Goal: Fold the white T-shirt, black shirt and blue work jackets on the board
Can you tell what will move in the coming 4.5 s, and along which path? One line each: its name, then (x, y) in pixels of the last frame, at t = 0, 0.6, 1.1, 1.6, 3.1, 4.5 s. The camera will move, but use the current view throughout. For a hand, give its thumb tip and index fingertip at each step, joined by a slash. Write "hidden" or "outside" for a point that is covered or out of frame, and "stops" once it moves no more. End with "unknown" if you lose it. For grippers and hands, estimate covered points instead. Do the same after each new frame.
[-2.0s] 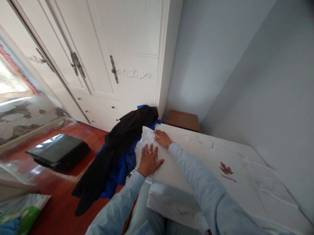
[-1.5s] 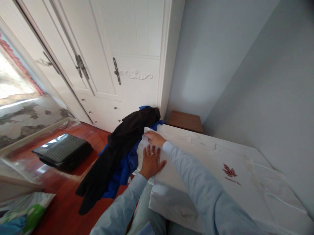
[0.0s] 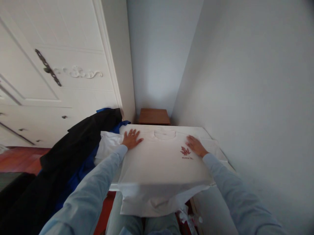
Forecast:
white T-shirt with red leaf logo: (162, 166) (160, 164) (159, 164) (158, 164) stops
left hand: (142, 138)/(139, 131) (138, 137)/(138, 131) (136, 136)/(135, 130) (134, 135)/(133, 129) (147, 136)/(146, 127) (147, 139)/(147, 132)
right hand: (186, 143)/(185, 138) (206, 148)/(205, 144) (205, 147)/(204, 143) (207, 146)/(207, 142) (170, 136)/(170, 131) (196, 152)/(195, 143)

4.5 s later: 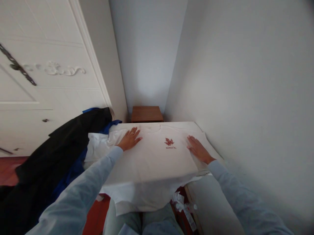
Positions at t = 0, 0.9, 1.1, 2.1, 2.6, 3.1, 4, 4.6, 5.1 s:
left hand: (140, 138)/(139, 130) (121, 166)/(121, 157) (111, 163)/(112, 156) (96, 157)/(93, 155) (100, 145)/(95, 146) (100, 147)/(97, 150) (108, 136)/(110, 132) (115, 162)/(111, 151) (111, 159)/(108, 153)
right hand: (189, 147)/(187, 138) (167, 155)/(165, 145) (169, 156)/(166, 147) (131, 159)/(129, 151) (124, 153)/(118, 146) (117, 148)/(112, 146) (114, 139)/(109, 138) (124, 139)/(125, 138) unknown

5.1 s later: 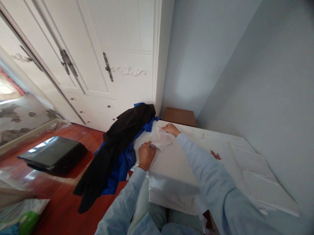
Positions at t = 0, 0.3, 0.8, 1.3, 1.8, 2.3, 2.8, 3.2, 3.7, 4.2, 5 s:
left hand: (153, 148)/(151, 142) (152, 149)/(155, 143) (151, 150)/(156, 144) (153, 149)/(156, 146) (153, 150)/(158, 148) (152, 151)/(156, 146) (152, 150)/(156, 147) (151, 150)/(153, 148) (152, 149)/(155, 146) (150, 150)/(153, 147) (155, 151)/(157, 145)

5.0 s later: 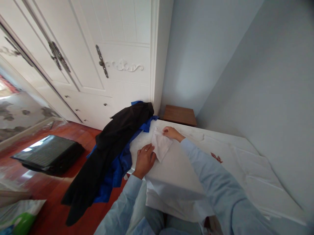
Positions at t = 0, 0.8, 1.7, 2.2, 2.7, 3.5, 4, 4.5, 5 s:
left hand: (152, 153)/(155, 147) (150, 153)/(152, 145) (155, 156)/(158, 154) (152, 162)/(154, 155) (155, 150)/(158, 145) (159, 146)/(159, 140) (163, 138)/(162, 132) (167, 140)/(165, 132) (174, 139)/(173, 131)
right hand: (162, 134)/(162, 133) (169, 140)/(172, 140) (158, 136)/(155, 132) (158, 135)/(157, 129) (156, 142)/(153, 134) (165, 164)/(165, 166) (169, 161)/(167, 152) (185, 177)/(183, 160) (204, 160)/(205, 150)

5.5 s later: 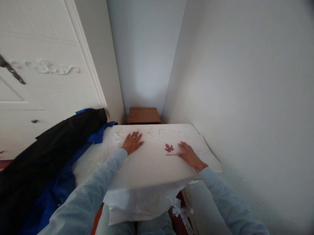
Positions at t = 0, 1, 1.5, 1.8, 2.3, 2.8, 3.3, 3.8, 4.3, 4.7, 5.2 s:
left hand: (142, 142)/(141, 135) (182, 148)/(180, 141) (182, 148)/(180, 141) unknown
right hand: (177, 153)/(177, 145) (200, 146)/(203, 145) (202, 139)/(201, 141) (183, 143)/(180, 141) (173, 150)/(170, 148) (170, 156)/(165, 154) (171, 159)/(164, 154) (175, 165)/(172, 155) (182, 165)/(182, 156) (185, 164)/(183, 156) (185, 163)/(184, 156)

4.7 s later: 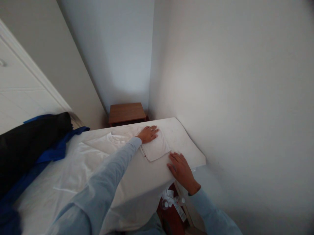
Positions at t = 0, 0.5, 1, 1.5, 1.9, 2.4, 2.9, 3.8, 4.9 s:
left hand: (158, 136)/(160, 131) (164, 162)/(165, 156) (154, 158)/(156, 156) (154, 160)/(154, 158) (150, 154)/(152, 151) (149, 153)/(148, 144) (138, 146)/(140, 139) (143, 146)/(141, 141) (143, 147)/(140, 140)
right hand: (169, 164)/(166, 156) (169, 164)/(168, 156) (170, 163)/(169, 156) (165, 163)/(164, 153) (166, 162)/(164, 155) (155, 139)/(156, 132) (152, 143)/(152, 136) (152, 169)/(153, 166) (156, 130)/(157, 131)

